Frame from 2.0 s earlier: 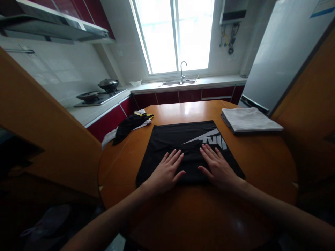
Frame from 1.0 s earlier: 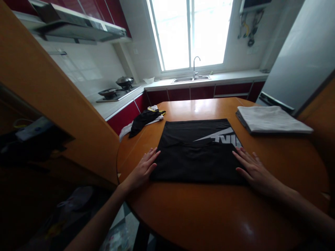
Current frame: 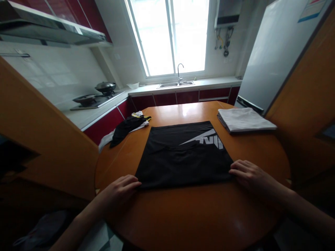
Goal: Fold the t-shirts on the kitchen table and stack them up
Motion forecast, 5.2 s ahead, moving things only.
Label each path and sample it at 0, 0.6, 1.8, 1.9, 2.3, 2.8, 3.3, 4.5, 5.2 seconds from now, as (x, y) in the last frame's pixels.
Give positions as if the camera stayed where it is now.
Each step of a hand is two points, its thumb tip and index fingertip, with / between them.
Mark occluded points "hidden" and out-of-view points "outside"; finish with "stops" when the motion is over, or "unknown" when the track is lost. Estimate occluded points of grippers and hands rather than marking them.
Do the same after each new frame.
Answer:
black t-shirt with Nike logo: (184, 152) (183, 160) (183, 157) (184, 155) (183, 156) (182, 155) (181, 145) (180, 148) (180, 149)
left hand: (133, 187)/(142, 187) (118, 199)/(129, 197) (150, 145)/(150, 146) (151, 145)/(150, 146) (151, 145)/(149, 146) (149, 143)/(148, 143) (138, 138)/(140, 136) (151, 140)/(150, 140) (171, 152)/(171, 144)
right hand: (238, 175)/(228, 175) (250, 182)/(245, 183) (213, 136)/(212, 137) (213, 136)/(212, 136) (213, 136)/(212, 136) (213, 133)/(210, 132) (221, 123)/(219, 123) (207, 133)/(209, 132) (204, 149)/(203, 141)

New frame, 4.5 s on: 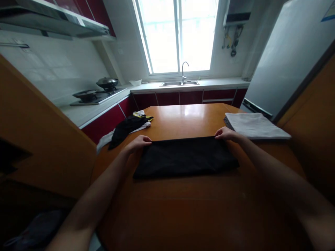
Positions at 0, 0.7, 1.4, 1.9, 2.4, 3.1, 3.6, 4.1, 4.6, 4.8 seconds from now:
left hand: (153, 144)/(152, 143) (174, 158)/(174, 149) (192, 161)/(191, 150) unknown
right hand: (214, 139)/(215, 137) (211, 157)/(209, 147) (193, 160)/(192, 148) (214, 151)/(215, 142) (211, 140)/(215, 132) (207, 143)/(211, 136) (194, 142)/(195, 133) (190, 145)/(191, 137) (213, 141)/(215, 134) (215, 144)/(217, 137)

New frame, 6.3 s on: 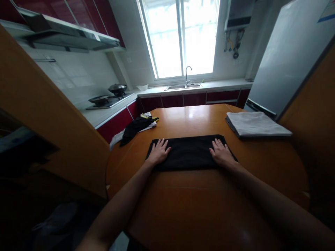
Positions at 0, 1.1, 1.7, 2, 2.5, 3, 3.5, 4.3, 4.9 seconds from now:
left hand: (169, 147)/(167, 141) (155, 155)/(150, 154) (154, 152)/(151, 148) (151, 152)/(154, 148) (152, 151)/(155, 150) (150, 153)/(155, 149) (151, 153)/(155, 149) (151, 153)/(155, 149) (151, 149)/(152, 145)
right hand: (211, 148)/(212, 141) (209, 147)/(210, 139) (209, 146)/(209, 140) (209, 146)/(209, 140) (209, 146)/(209, 140) (208, 146)/(208, 141) (213, 144)/(214, 139) (213, 143)/(214, 138) (219, 141)/(222, 138)

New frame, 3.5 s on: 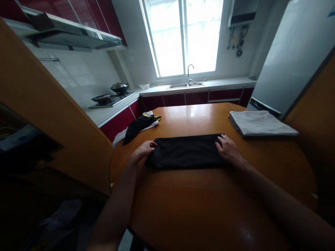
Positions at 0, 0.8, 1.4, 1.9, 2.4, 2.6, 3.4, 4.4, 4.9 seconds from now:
black t-shirt with Nike logo: (190, 151) (190, 151) (191, 151) (191, 151) (192, 152) (192, 151) (178, 153) (170, 149) (169, 151)
left hand: (155, 151)/(159, 147) (154, 151)/(158, 147) (154, 147)/(155, 143) (197, 144)/(195, 136) (199, 145)/(196, 138) (199, 145)/(196, 138) (174, 132)/(175, 128) (160, 141)/(161, 132) (158, 150)/(159, 139)
right hand: (217, 143)/(218, 137) (217, 142)/(218, 137) (223, 140)/(226, 137) (225, 141)/(230, 143) (224, 142)/(223, 141) (224, 137)/(221, 135) (174, 138)/(175, 132) (191, 164)/(180, 150) (192, 166)/(179, 156)

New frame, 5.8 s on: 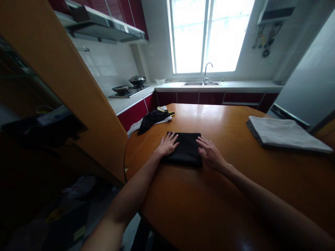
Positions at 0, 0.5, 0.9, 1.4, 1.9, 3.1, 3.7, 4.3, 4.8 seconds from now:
black t-shirt with Nike logo: (183, 148) (183, 148) (183, 148) (183, 148) (181, 149) (218, 148) (295, 121) (286, 125) (286, 126)
left hand: (179, 143)/(179, 135) (177, 138)/(177, 134) (172, 138)/(173, 133) (170, 143)/(166, 144) (170, 144)/(167, 143) (204, 140)/(201, 128) (270, 117)/(262, 107) (268, 122)/(263, 113) (270, 117)/(267, 112)
right hand: (199, 149)/(195, 141) (193, 138)/(196, 132) (186, 158)/(185, 148) (202, 149)/(202, 151) (199, 149)/(201, 151) (237, 147)/(235, 143) (322, 119)/(316, 113) (300, 124)/(300, 120) (294, 120)/(294, 116)

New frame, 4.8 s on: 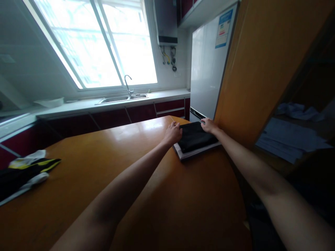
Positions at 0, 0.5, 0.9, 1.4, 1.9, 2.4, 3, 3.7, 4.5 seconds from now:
black garment with yellow trim: (16, 178) (16, 178) (16, 178) (16, 178) (16, 178) (16, 178) (16, 178) (16, 178) (18, 188)
left hand: (183, 130)/(181, 125) (186, 133)/(182, 128) (185, 131)/(183, 127) (184, 128)/(181, 124) (122, 171)/(121, 162) (109, 202)/(113, 186) (113, 205)/(116, 189) (53, 200)/(60, 187) outside
right hand: (200, 126)/(200, 122) (192, 128)/(193, 124) (181, 148)/(185, 140) (205, 139)/(209, 133) (156, 184)/(155, 170) (120, 191)/(125, 176) (121, 197)/(126, 183) stops

